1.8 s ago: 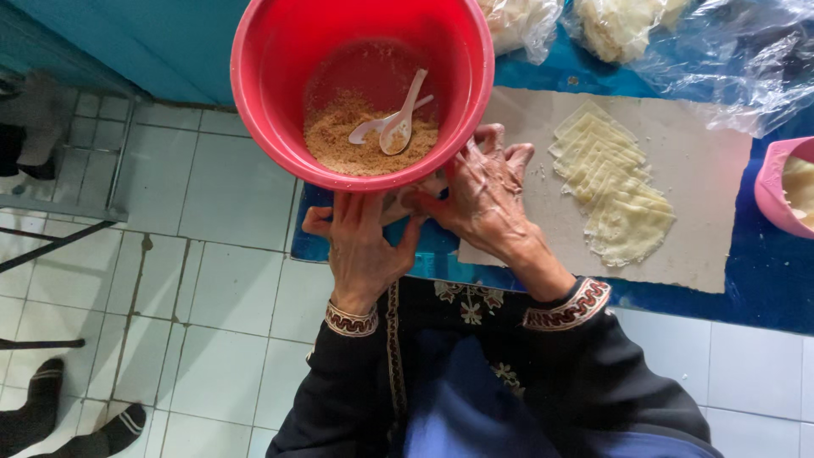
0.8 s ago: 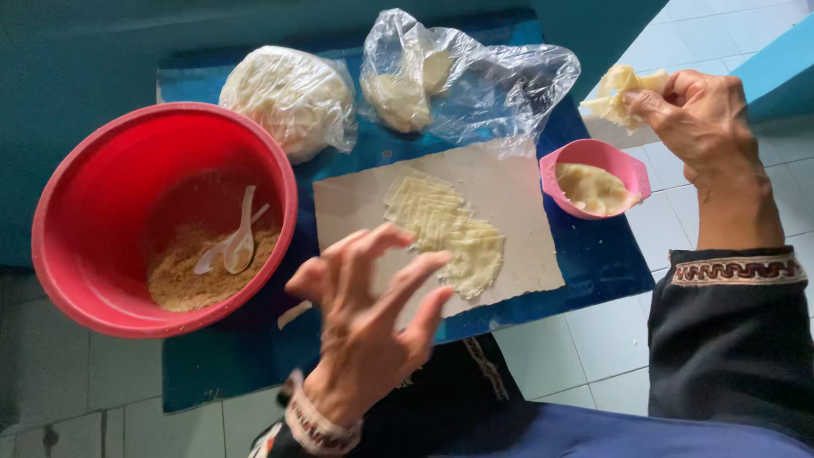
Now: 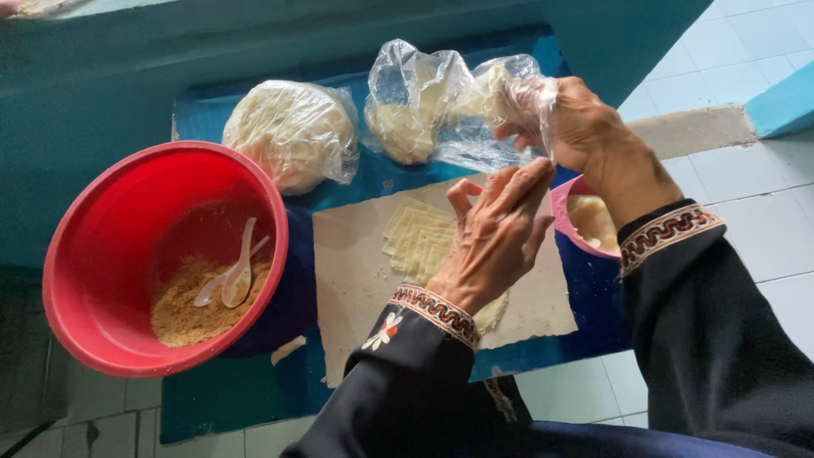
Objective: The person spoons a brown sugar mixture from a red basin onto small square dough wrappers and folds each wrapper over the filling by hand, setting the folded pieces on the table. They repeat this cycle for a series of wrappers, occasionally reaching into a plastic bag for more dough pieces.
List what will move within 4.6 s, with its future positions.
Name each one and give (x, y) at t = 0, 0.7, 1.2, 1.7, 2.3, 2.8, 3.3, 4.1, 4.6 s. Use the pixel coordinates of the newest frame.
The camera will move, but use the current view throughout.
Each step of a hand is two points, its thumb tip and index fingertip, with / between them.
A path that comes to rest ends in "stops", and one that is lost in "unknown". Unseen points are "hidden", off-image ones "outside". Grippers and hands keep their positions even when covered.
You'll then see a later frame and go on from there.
bunch of pale dough scraps: (490, 95) (487, 138) stops
open clear plastic bag of dough pieces: (458, 104) (484, 128) (486, 148) stops
white plastic soup spoon: (239, 272) (239, 272) (239, 272) (239, 272) (239, 272) (239, 272) (239, 272) (239, 272) (306, 258)
small square dough wrapper: (476, 317) (476, 317) (476, 317) (476, 317) (468, 311) (468, 276) (398, 252) (375, 341) (390, 325)
left hand: (548, 220)/(551, 169) (524, 248)/(529, 193) (444, 360)/(447, 326) (468, 357)/(467, 323) (466, 358)/(466, 323) (466, 364)/(467, 326) (466, 361)/(446, 321) (415, 344)/(408, 342) (433, 336)/(428, 337)
right hand: (517, 86)/(504, 100) (535, 125)/(541, 107) (537, 303)/(535, 293) (516, 323)/(507, 312) (514, 315)/(512, 304) (503, 244)/(509, 239) (453, 225)/(463, 227) (411, 299)/(405, 286) (350, 222)/(326, 214)

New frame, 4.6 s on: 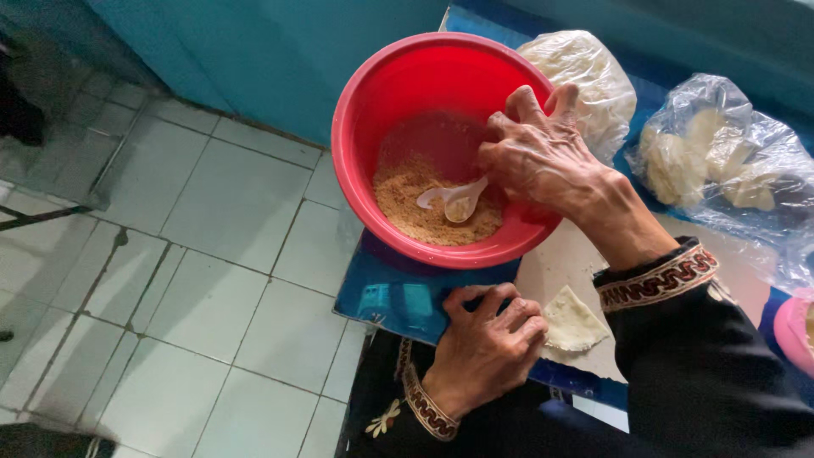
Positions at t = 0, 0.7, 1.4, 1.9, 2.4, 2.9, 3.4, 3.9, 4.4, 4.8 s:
white plastic soup spoon: (467, 197) (503, 191) (546, 180) (587, 246) (575, 301) (570, 300) (577, 303) (571, 303) (580, 304) (519, 209)
left hand: (538, 336)/(536, 334) (545, 333)/(545, 329) (536, 315)/(540, 290) (523, 313)/(520, 294) (510, 311)/(511, 289) (506, 313)/(509, 287) (506, 317)/(507, 286) (506, 312)/(503, 290) (508, 307)/(509, 301) (500, 307)/(504, 297)
right hand: (504, 185)/(485, 165) (530, 177)/(534, 182) (594, 163)/(578, 172) (662, 244)/(632, 239) (606, 310)/(601, 299) (600, 316)/(594, 301) (608, 322)/(606, 307) (602, 325)/(600, 309) (616, 325)/(613, 313) (568, 225)/(559, 206)

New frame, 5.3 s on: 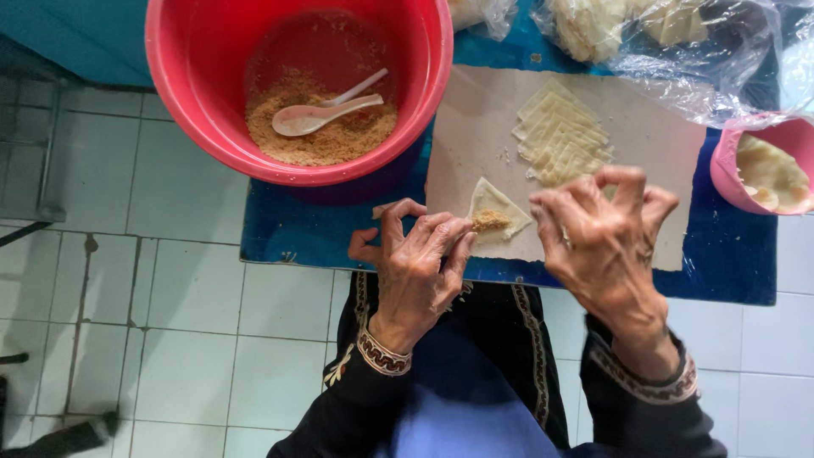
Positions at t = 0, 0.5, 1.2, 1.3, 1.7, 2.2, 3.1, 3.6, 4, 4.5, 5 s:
small square dough wrapper: (493, 215) (492, 215) (483, 214) (482, 214) (482, 212) (481, 201) (478, 201) (479, 201) (480, 199) (479, 197) (473, 182)
left hand: (470, 236)/(465, 222) (467, 227)/(467, 215) (466, 240)/(465, 237) (464, 242)/(463, 238) (458, 239)/(464, 231) (467, 224)/(466, 219) (456, 226)/(465, 215) (451, 224)/(462, 203) (456, 214)/(460, 204) (462, 215)/(465, 188) (431, 212)/(423, 174)
right hand: (529, 206)/(530, 197) (514, 234)/(520, 219) (504, 241)/(494, 223) (500, 238)/(491, 226) (484, 255)/(482, 230) (489, 222)/(479, 217) (482, 218)/(478, 211) (485, 223)/(480, 214) (485, 215)/(485, 210) (492, 201)/(485, 194) (468, 207)/(484, 164)

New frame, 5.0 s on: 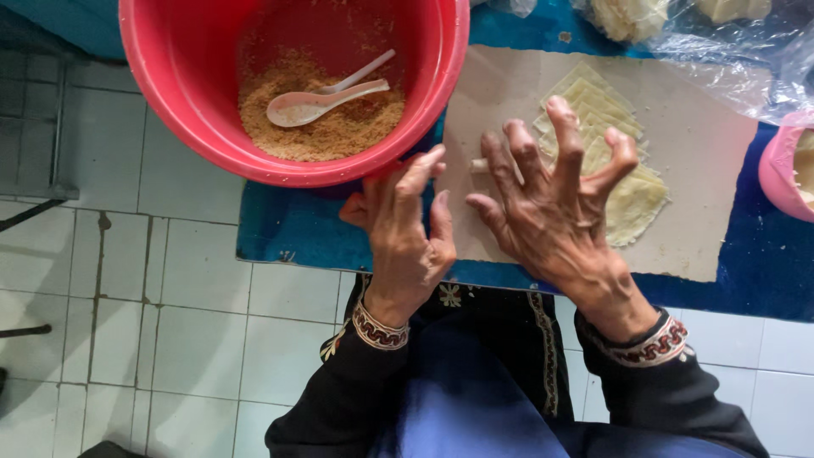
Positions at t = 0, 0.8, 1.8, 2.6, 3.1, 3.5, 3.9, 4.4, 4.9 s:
white plastic soup spoon: (317, 106) (317, 106) (317, 106) (317, 106) (361, 113) (389, 75) (397, 114) (518, 111) (558, 209)
small square dough wrapper: (488, 165) (444, 173) stops
small square dough wrapper: (633, 206) (633, 206) (681, 124) (514, 218) (538, 222) stops
left hand: (441, 197)/(433, 155) (492, 204)/(489, 185) (531, 236)/(562, 224) (483, 234)/(487, 225) (522, 267)/(512, 235) (538, 272)/(525, 237) (533, 262)/(523, 225) (507, 242)/(504, 198) (497, 234)/(496, 200)
right hand: (482, 191)/(501, 145) (608, 234)/(616, 219) (703, 90)/(709, 100) (521, 198)/(524, 181) (418, 105)/(411, 85) (456, 79)/(440, 63) (440, 81)/(432, 85) (619, 86)/(579, 80) (607, 212)/(595, 200)

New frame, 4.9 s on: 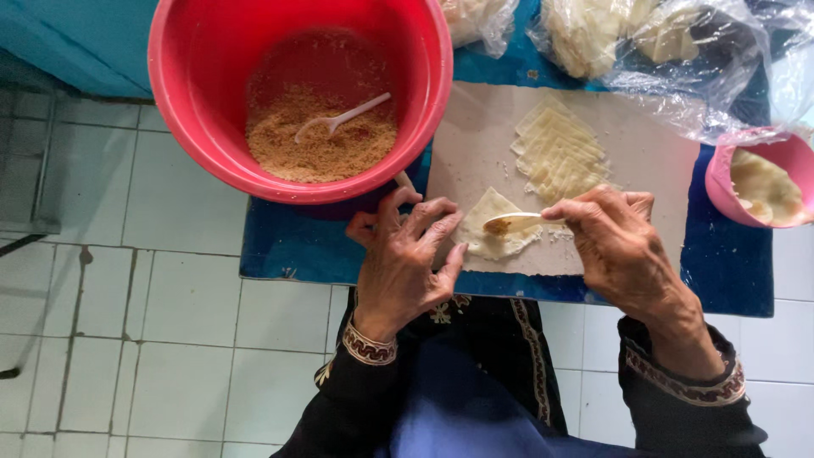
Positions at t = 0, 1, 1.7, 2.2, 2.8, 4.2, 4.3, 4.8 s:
white plastic soup spoon: (516, 221) (539, 230) (372, 159) stops
left hand: (464, 250)/(460, 216) (463, 250)/(461, 220) (469, 237)/(465, 214) (459, 228)/(458, 222) (475, 227)/(475, 218) (472, 254)/(476, 236) (467, 242)/(479, 226) (470, 233)/(481, 223)
right hand: (566, 224)/(552, 212) (604, 258)/(565, 237) (519, 182)/(518, 169) (526, 231)/(532, 222) (508, 243)/(506, 226) (506, 243)/(490, 231) (507, 242)/(491, 230) (495, 229)/(495, 219)

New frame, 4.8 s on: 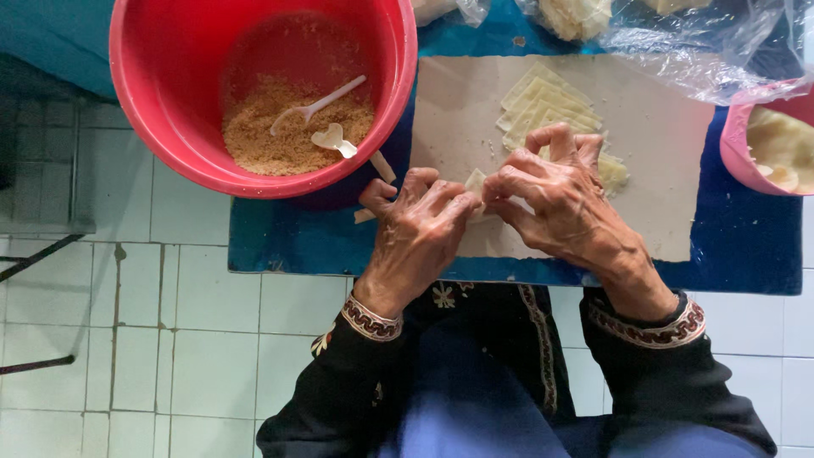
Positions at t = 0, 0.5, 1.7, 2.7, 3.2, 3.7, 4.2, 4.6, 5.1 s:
small square dough wrapper: (477, 190) (479, 188) (477, 189) (471, 190) (479, 152) (467, 161) (398, 194) (384, 199) (384, 199)
small square dough wrapper: (592, 178) (592, 178) (592, 178) (592, 178) (592, 178) (592, 178) (592, 182) (591, 184) (597, 156)
left hand: (465, 213)/(475, 202) (471, 212)/(474, 200) (469, 213)/(469, 199) (462, 206)/(465, 169) (416, 184)/(432, 144) (387, 210)/(377, 202) (417, 225)/(396, 183) (522, 238)/(548, 200) (527, 227)/(556, 180)
right hand: (492, 207)/(491, 197) (498, 212)/(482, 200) (490, 204)/(479, 195) (488, 214)/(482, 183) (463, 180)/(480, 97) (482, 168)/(489, 152) (504, 196)/(504, 183) (584, 207)/(590, 199) (605, 148)/(616, 144)

